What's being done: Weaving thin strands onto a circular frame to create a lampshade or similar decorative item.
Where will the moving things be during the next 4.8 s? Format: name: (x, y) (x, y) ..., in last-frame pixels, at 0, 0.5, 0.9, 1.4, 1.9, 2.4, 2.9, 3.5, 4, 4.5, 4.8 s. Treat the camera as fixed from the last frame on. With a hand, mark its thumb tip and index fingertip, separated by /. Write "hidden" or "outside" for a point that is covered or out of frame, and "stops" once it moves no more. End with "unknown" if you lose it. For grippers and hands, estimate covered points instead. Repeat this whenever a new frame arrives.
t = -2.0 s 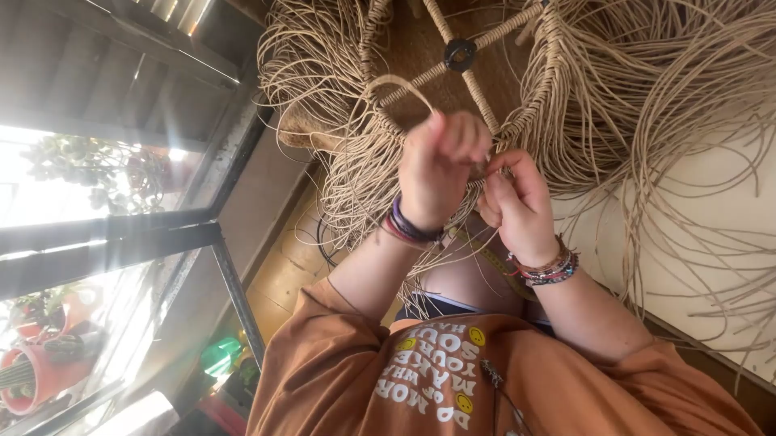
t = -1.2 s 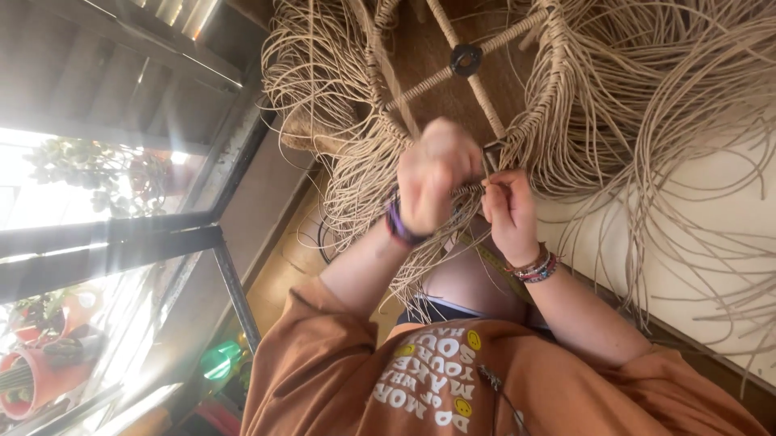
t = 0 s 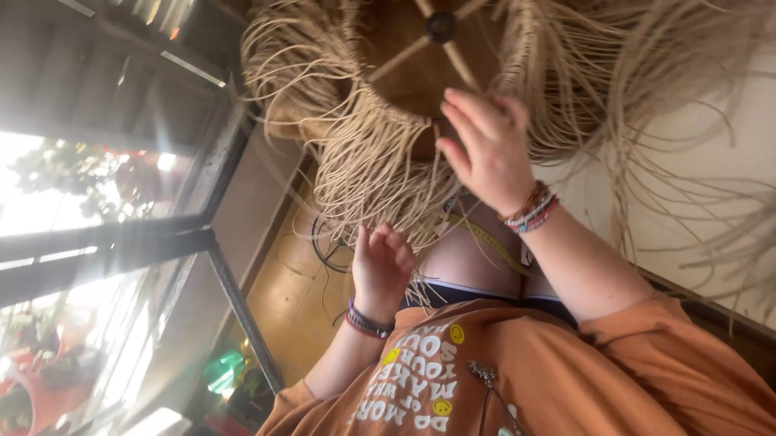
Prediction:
thin tan paper cord strand: hidden hidden hidden hidden outside (771, 265) outside (691, 312) (646, 315) (713, 338) outside
left hand: (362, 227)/(388, 232) (555, 216)/(549, 238) (683, 192)/(703, 174) (712, 187)/(709, 185) (688, 175)/(681, 175) (675, 171)/(662, 162) (699, 277)/(721, 267) (639, 293)/(638, 298) (545, 167)/(568, 188) (621, 211)/(641, 214) (665, 245)/(690, 252)
right hand: (438, 135)/(443, 105) (670, 227)/(694, 213) (759, 243)/(762, 246) (733, 257)/(727, 249) outside (775, 282)/(729, 290) outside outside/(728, 277) (642, 332)/(635, 355) (749, 309)/(705, 303) (655, 304)/(629, 301)

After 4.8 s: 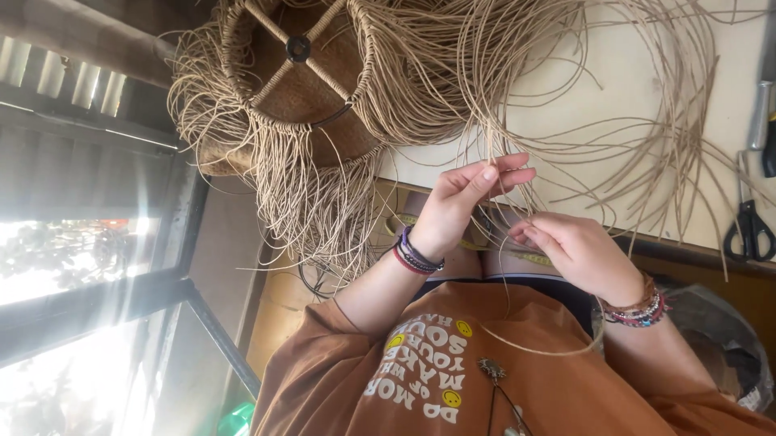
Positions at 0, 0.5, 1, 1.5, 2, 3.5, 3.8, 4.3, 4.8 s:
thin tan paper cord strand: (564, 351) (562, 365) (568, 377) (558, 361) (499, 232) (465, 205) (453, 213) (431, 218) (327, 114)
left hand: (495, 171)/(521, 172) (510, 178)/(537, 172) (503, 161)/(531, 167) (505, 203)/(504, 163) (365, 245)/(384, 234) (426, 200)/(433, 200) (405, 222)/(419, 230) (302, 238)/(318, 222) (338, 162)/(323, 117)
right hand: (528, 231)/(513, 236) (519, 228)/(519, 254) (528, 227)/(510, 243) (551, 229)/(543, 237) (619, 256)/(608, 244) (514, 214)/(512, 225) (495, 206)/(482, 206) (421, 163)/(407, 167) (329, 98)/(327, 101)

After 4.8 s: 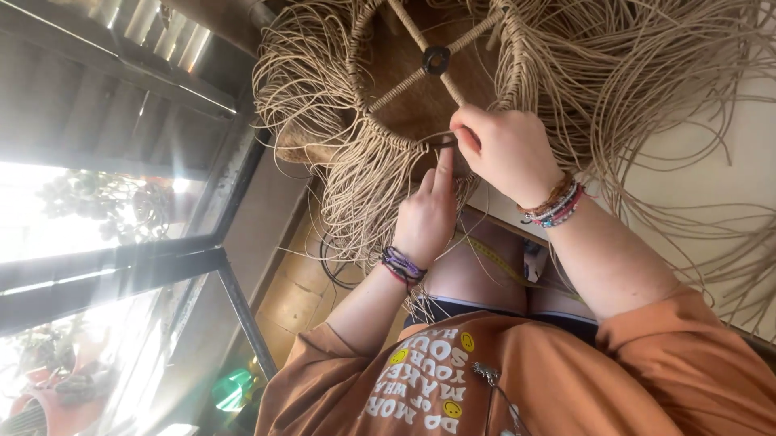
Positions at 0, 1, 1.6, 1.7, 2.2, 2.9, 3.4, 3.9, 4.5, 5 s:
thin tan paper cord strand: (453, 140) (482, 169) (471, 163) (478, 165) (473, 201) (462, 152) (458, 132) (461, 182) (422, 168) (429, 184)
left hand: (447, 190)/(449, 143) (487, 187)/(493, 187) (407, 127)/(442, 106) (445, 151)/(455, 125) (461, 300)/(471, 250) (423, 95)/(431, 146) (390, 56)/(401, 106) (441, 206)/(460, 236) (396, 186)/(411, 221) (369, 244)/(393, 274)
right hand: (463, 125)/(459, 128) (498, 185)/(481, 168) (484, 165)/(481, 165) (486, 165)/(477, 171) (488, 164)/(476, 163) (480, 161)/(482, 171) (482, 172)/(490, 186) (466, 208)/(467, 215) (432, 146)/(455, 135) (458, 169)/(456, 140)

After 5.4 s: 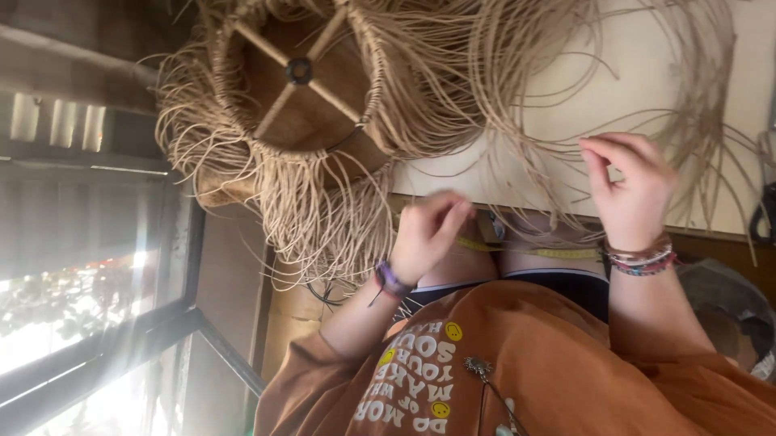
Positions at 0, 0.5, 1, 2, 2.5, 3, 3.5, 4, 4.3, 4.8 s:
thin tan paper cord strand: hidden hidden (733, 129) (594, 201) (609, 223) (567, 215) (542, 234) (571, 254) (556, 270) (573, 281)
left hand: (464, 204)/(470, 217) (527, 123)/(533, 123) (507, 168)/(511, 167) (557, 186)/(588, 165) (573, 214)/(591, 199) (565, 202)/(596, 189) (556, 196)/(574, 221) (565, 265)/(567, 254) (579, 209)/(595, 212) (596, 222)/(613, 216)
right hand: (588, 143)/(584, 142) (609, 172)/(605, 169) (759, 145)/(743, 153) (601, 196)/(587, 228) (688, 191)/(654, 193) (559, 239)/(550, 266) (567, 235)/(556, 234) (607, 203)/(571, 217) (544, 247)/(544, 270) (560, 248)/(560, 286)

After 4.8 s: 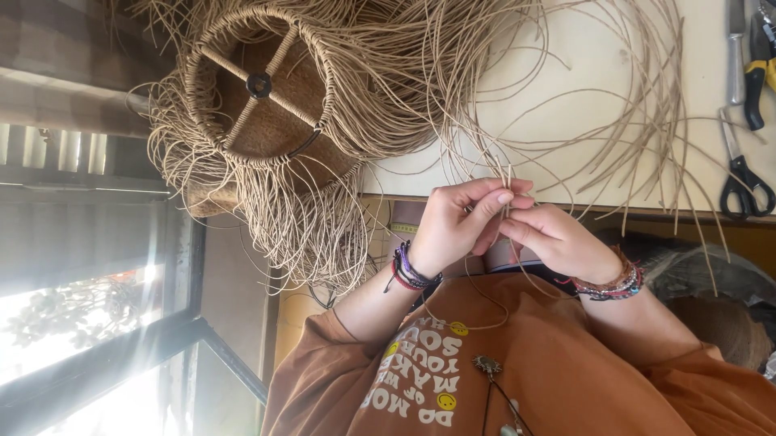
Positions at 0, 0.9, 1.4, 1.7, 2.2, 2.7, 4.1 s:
thin tan paper cord strand: (503, 254) (509, 252) (526, 292) (470, 227) (497, 219) (487, 200) (414, 161)
left hand: (514, 196)/(531, 190) (469, 186)/(394, 131) (464, 235)/(475, 231) (353, 243)/(374, 248) (451, 220)/(457, 218) (398, 194)/(397, 195) (337, 272)/(341, 244)
right hand: (491, 225)/(498, 262) (533, 222)/(527, 225) (541, 228)/(532, 222) (575, 229)/(563, 220) (550, 210)/(540, 200) (586, 211)/(589, 230) (448, 135)/(435, 134)

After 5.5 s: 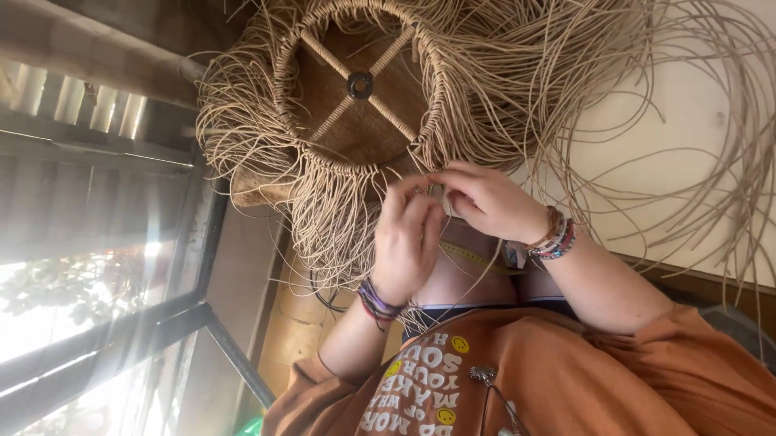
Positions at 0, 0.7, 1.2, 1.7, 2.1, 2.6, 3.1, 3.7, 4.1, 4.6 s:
thin tan paper cord strand: (436, 188) (420, 167) (427, 173) (432, 213) (424, 215) (420, 196) (401, 162) (395, 161) (393, 164) (393, 207)
left hand: (436, 204)/(441, 209) (398, 150)/(412, 164) (400, 152)/(398, 139) (426, 230)/(440, 244) (441, 308)/(432, 240) (414, 215)/(427, 193) (316, 103)/(335, 149) (301, 119)/(325, 158) (295, 117)/(324, 156) (354, 216)/(378, 243)
right hand: (448, 189)/(429, 180) (446, 157)/(424, 150) (444, 164)/(434, 161) (429, 184)/(422, 192) (427, 185)/(422, 193) (423, 189)/(419, 197) (431, 185)/(446, 194) (424, 181)/(439, 190) (421, 188)/(429, 197) (414, 241)/(423, 242)

